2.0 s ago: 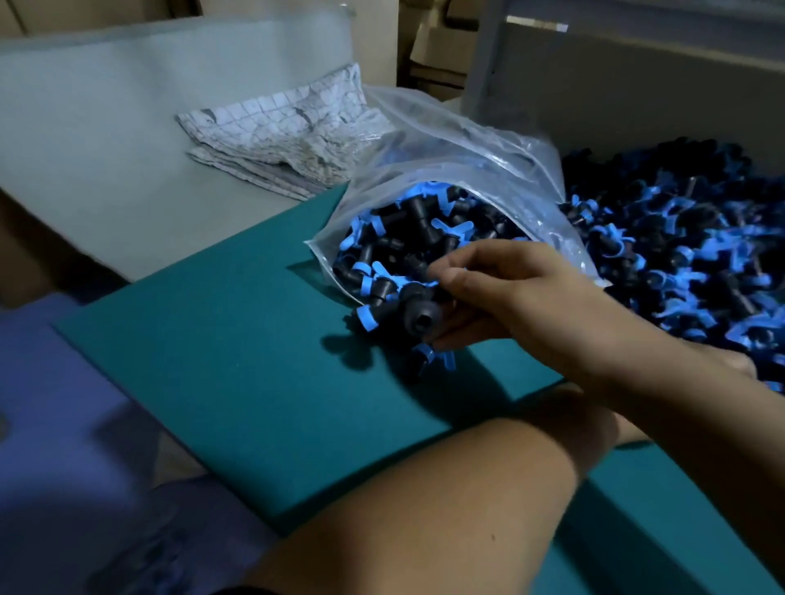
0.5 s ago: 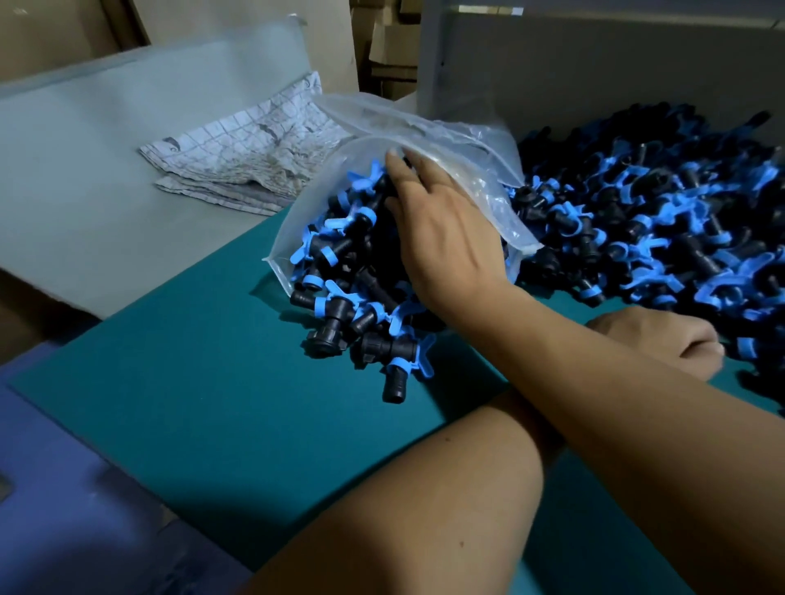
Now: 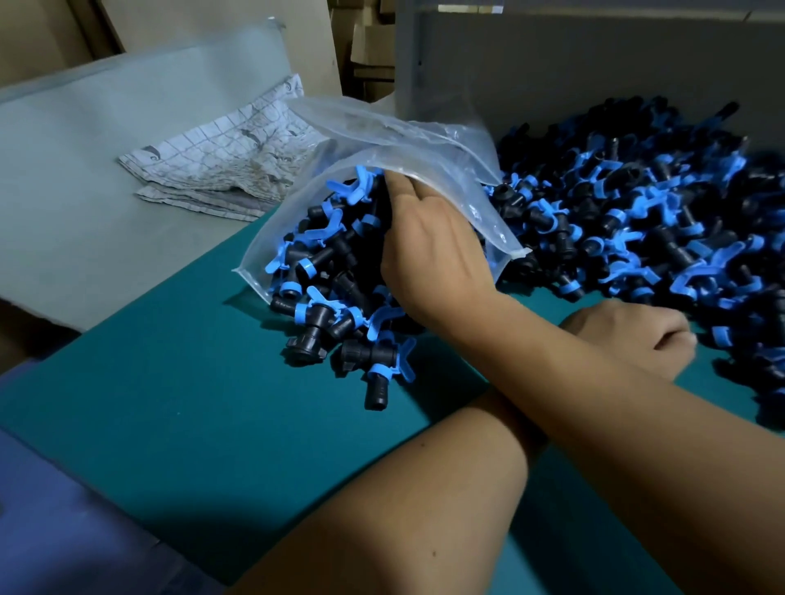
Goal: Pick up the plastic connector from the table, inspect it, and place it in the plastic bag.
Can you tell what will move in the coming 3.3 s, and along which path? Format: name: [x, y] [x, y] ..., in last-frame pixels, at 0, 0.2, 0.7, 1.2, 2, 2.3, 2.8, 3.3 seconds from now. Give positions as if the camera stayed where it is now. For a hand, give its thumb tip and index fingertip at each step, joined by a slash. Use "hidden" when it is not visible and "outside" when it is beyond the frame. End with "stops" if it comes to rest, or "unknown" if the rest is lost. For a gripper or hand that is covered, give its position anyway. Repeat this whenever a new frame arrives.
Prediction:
black and blue connector: hidden hidden [773, 371] [737, 343] [740, 339] [733, 336] [716, 335] [726, 337]

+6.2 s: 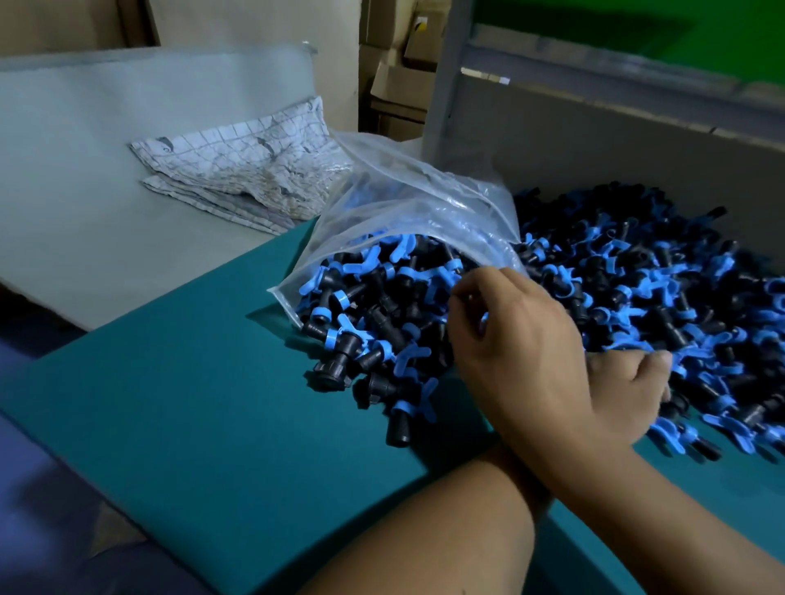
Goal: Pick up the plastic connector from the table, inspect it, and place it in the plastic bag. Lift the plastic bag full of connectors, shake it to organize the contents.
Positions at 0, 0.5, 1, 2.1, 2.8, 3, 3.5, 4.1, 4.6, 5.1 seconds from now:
clear plastic bag of connectors: [399, 252] [399, 252] [399, 252] [399, 252] [399, 252] [399, 252] [399, 252] [399, 252] [399, 252] [425, 260]
black and blue connector: [677, 434] [690, 424] [701, 438] [721, 443] [751, 450] [760, 473] [443, 296] [455, 287] hidden hidden
right hand: [465, 300]/[467, 306] [678, 453]/[691, 446] [726, 448]/[727, 447] [739, 472]/[770, 458] outside outside/[749, 471] [731, 459]/[673, 460] [713, 474]/[674, 466] [399, 446]/[410, 345] [335, 352]/[343, 339]

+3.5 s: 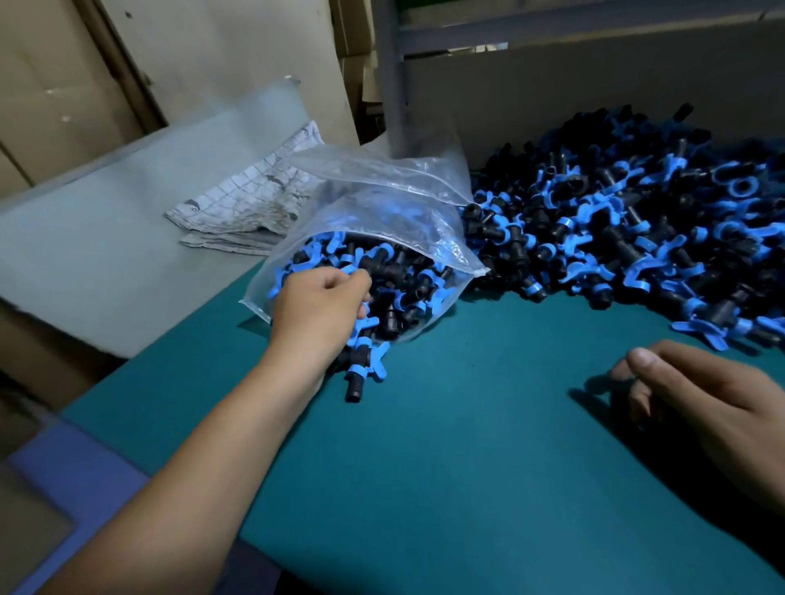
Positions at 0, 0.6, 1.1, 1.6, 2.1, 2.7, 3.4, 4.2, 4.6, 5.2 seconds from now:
clear plastic bag of connectors: [368, 245] [368, 245] [368, 245] [374, 244] [330, 209] [246, 145] [249, 70] [199, 87] [371, 49] [437, 245]
left hand: [357, 278]/[362, 305] [377, 247]/[361, 263] [268, 305]/[225, 287] [247, 321]/[241, 326] [181, 190]/[160, 191] outside unknown
right hand: [644, 353]/[620, 370] [636, 372]/[628, 377] [345, 399]/[337, 316] [293, 336]/[305, 326] [286, 211]/[293, 202] outside outside outside unknown

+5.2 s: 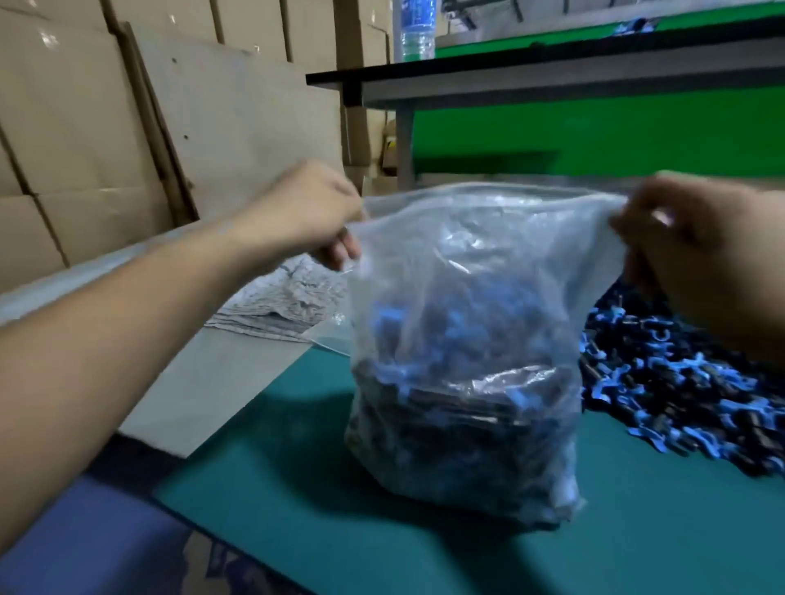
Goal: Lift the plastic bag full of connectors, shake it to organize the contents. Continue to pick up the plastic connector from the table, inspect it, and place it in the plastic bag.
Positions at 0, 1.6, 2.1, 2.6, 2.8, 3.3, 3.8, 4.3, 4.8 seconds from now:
clear plastic bag of connectors: [466, 368] hidden [338, 309] [374, 287] [370, 358] [378, 367] [372, 365] [381, 358] [383, 368]

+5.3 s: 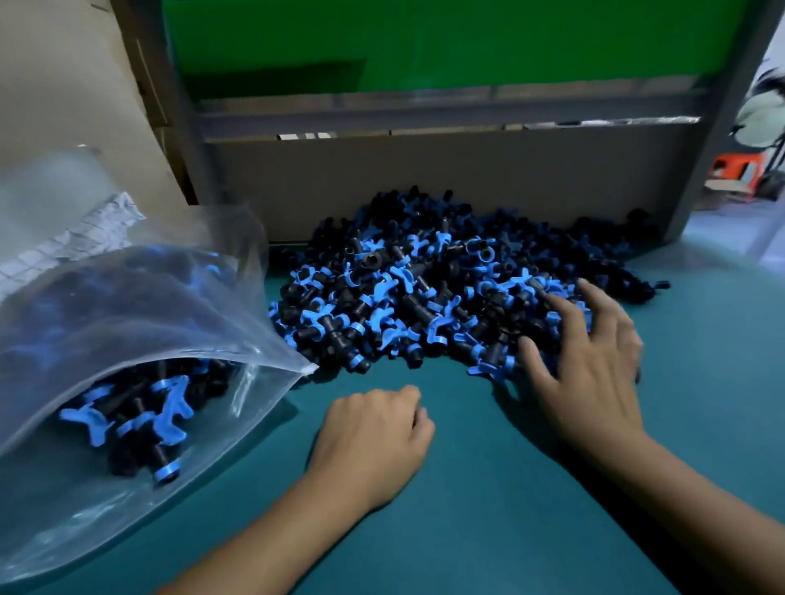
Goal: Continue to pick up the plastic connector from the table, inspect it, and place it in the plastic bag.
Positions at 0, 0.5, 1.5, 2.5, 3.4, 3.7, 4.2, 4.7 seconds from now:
black and blue connector: hidden hidden [472, 400] [439, 402] [439, 396] [430, 428] [18, 509] [29, 526]
left hand: [421, 406]/[394, 424] [407, 390]/[377, 412] [464, 417]/[452, 356] [409, 404]/[398, 422] [407, 408]/[405, 403] [398, 451]/[384, 453] [28, 524]/[18, 572] [49, 559]/[21, 536]
right hand: [529, 340]/[554, 301] [512, 351]/[550, 350] [484, 397]/[486, 372] [472, 408]/[477, 383] [477, 403]/[477, 381] [469, 425]/[462, 395] [467, 420]/[465, 420] [464, 446]/[459, 410]

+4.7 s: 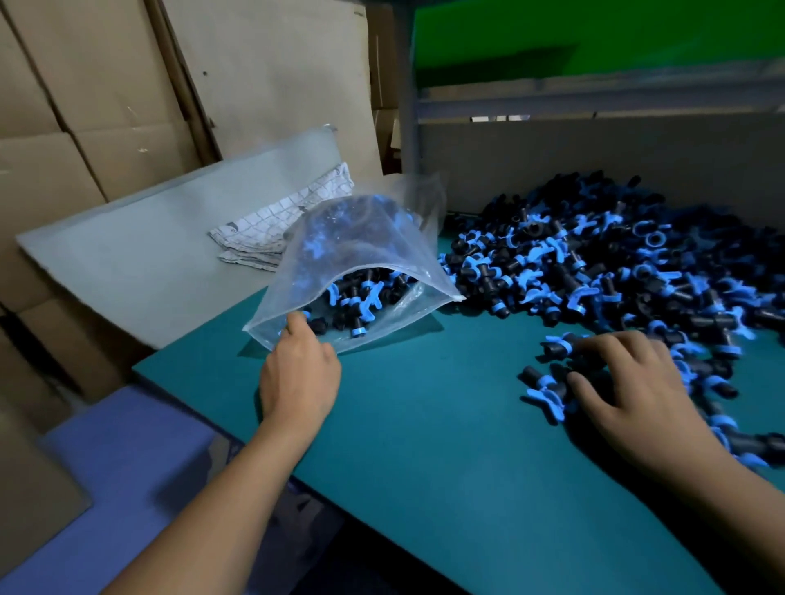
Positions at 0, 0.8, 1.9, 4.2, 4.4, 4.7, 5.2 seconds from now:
black and blue connector: [548, 391] [564, 392] [569, 360] hidden [322, 311] stops
left hand: [312, 345]/[303, 330] [403, 366]/[403, 357] [540, 352]/[529, 380] unknown
right hand: [574, 382]/[578, 357] [582, 395]/[602, 398] [608, 352]/[615, 375] unknown

